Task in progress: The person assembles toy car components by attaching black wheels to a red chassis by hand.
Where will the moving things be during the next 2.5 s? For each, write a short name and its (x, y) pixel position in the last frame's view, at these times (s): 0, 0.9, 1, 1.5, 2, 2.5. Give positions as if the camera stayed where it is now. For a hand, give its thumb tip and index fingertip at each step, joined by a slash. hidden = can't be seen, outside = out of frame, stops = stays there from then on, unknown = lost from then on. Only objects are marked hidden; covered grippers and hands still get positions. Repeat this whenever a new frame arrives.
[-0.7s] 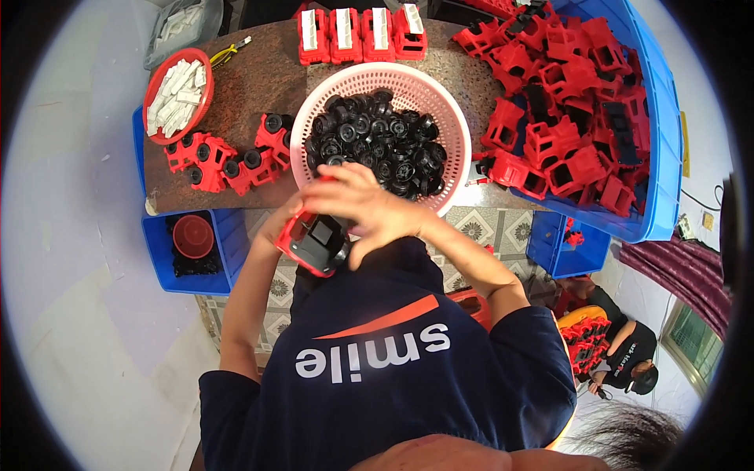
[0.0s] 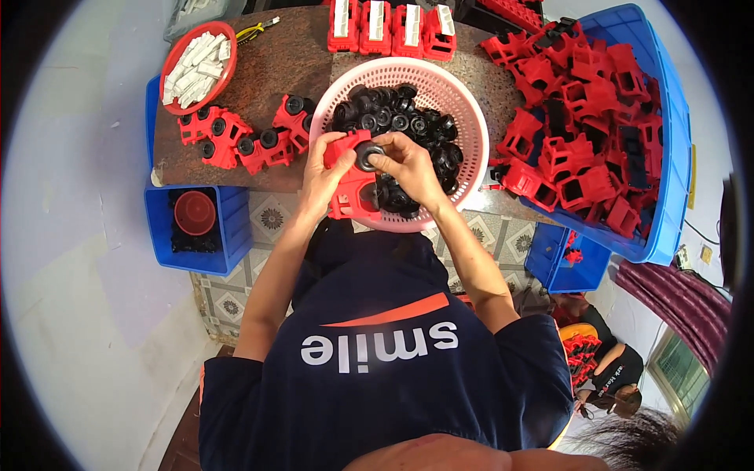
red toy truck chassis: (351, 177) (342, 181) (344, 175) (345, 154) (345, 155) (346, 164)
black toy wheel: (370, 155) (356, 160) (353, 152) (359, 127) (362, 127) (362, 138)
left hand: (350, 150)/(340, 137) (346, 163)/(322, 147) (344, 155)/(321, 141) (349, 131)/(321, 122) (359, 131)/(336, 120) (357, 138)/(323, 131)
right hand: (371, 157)/(373, 146) (409, 106)/(420, 106) (404, 109)/(409, 115) (388, 176)/(384, 160) (393, 181)/(385, 172) (380, 185)/(382, 174)

